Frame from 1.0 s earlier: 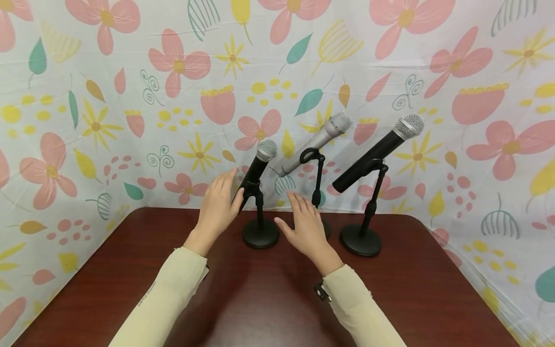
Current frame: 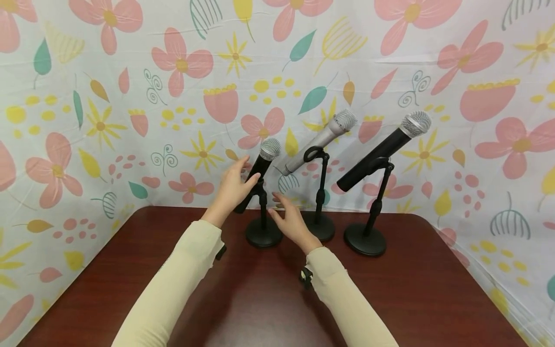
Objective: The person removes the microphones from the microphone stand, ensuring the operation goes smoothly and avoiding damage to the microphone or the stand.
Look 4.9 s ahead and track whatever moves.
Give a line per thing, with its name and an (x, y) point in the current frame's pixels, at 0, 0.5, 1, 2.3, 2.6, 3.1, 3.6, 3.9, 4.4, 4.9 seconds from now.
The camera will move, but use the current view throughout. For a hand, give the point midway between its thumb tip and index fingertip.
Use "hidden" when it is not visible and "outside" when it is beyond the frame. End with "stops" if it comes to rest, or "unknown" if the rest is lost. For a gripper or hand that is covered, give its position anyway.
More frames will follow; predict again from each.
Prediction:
black microphone with silver mesh head: (255, 176) (256, 176) (256, 176) (255, 180) (253, 179) (253, 178) (251, 174) (248, 168) (247, 164) (243, 159)
left hand: (264, 164) (267, 167) (269, 169) (268, 172) (266, 171) (265, 169) (262, 164) (259, 160) (256, 155) (250, 151)
right hand: (279, 201) (273, 209) (271, 212) (274, 221) (274, 220) (275, 219) (273, 220) (271, 218) stops

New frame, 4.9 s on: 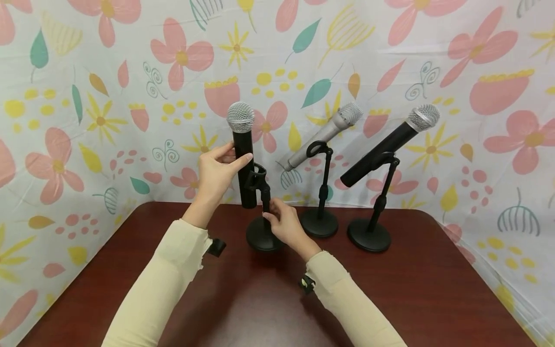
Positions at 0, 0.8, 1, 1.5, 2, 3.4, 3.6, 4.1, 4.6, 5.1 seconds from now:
black microphone with silver mesh head: (245, 155) (239, 150) (226, 141) (225, 182) (225, 208) (225, 263) (224, 269) (224, 278) stops
short black microphone stand: (266, 210) (265, 209) (269, 208) (270, 209) (267, 208) (263, 206) (262, 206) (258, 206) (253, 203) (248, 201)
left hand: (252, 147) (246, 141) (236, 135) (234, 168) (233, 190) (239, 243) (239, 248) (240, 258) stops
right hand: (273, 212) (273, 210) (276, 212) (277, 212) (274, 210) (272, 206) (271, 206) (268, 206) (264, 203) (259, 203)

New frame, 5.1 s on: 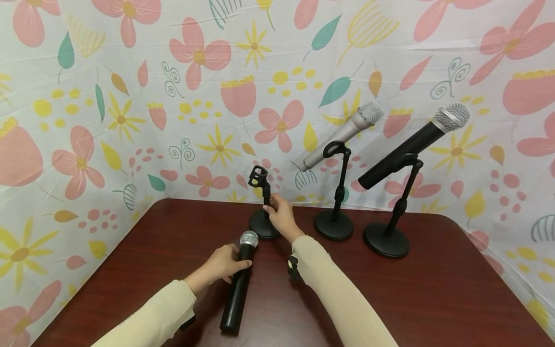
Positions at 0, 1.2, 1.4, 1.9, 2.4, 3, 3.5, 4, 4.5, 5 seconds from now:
left hand: (256, 261) (257, 255) (257, 254) (256, 251) (255, 234) (270, 220) (299, 194) (318, 167) (333, 143) (345, 134)
right hand: (273, 203) (271, 203) (270, 203) (277, 205) (297, 197) (323, 197) (346, 201) (354, 202) (352, 200) (348, 195)

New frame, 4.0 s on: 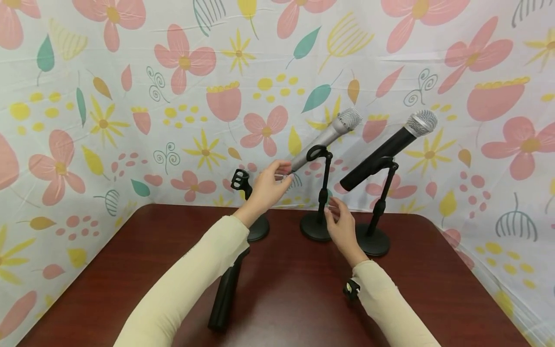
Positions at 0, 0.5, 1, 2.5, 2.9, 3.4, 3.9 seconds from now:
silver microphone: (322, 141) (322, 141) (324, 139) (301, 139) (291, 142) (287, 144) (285, 142)
tall black microphone stand: (323, 196) (323, 196) (323, 195) (309, 197) (300, 200) (294, 203) (295, 203)
left hand: (302, 169) (315, 146) (327, 138) (315, 136) (307, 139) (301, 142) (300, 139)
right hand: (337, 203) (334, 201) (331, 196) (317, 196) (307, 201) (301, 205) (303, 205)

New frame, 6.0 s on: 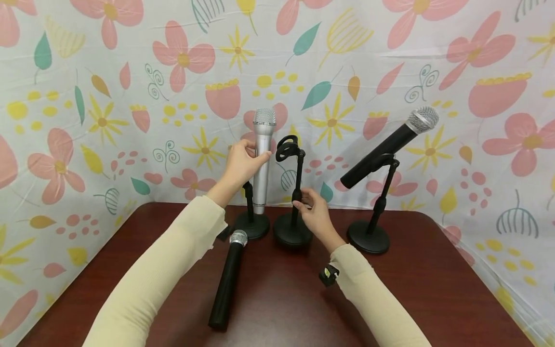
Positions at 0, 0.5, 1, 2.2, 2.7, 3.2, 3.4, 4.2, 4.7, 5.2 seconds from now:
silver microphone: (262, 160) (261, 183) (262, 210) (257, 262) (256, 273) (255, 281) stops
left hand: (272, 150) (272, 173) (272, 198) (269, 248) (269, 258) (269, 264) stops

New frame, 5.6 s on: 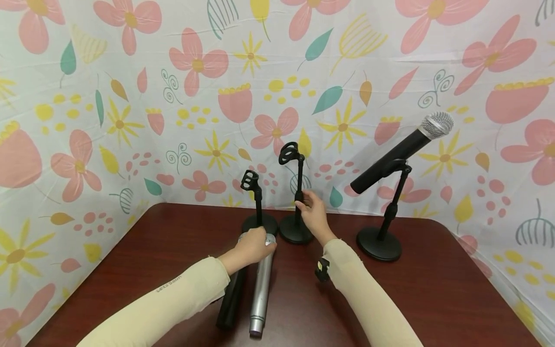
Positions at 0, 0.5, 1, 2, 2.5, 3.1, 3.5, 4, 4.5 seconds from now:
tall black microphone stand: (299, 196) (299, 196) (299, 196) (299, 196) (299, 196) (299, 197) (298, 205) stops
left hand: (280, 244) (290, 192) (297, 149) (309, 146) (308, 149) (308, 153) (308, 172) stops

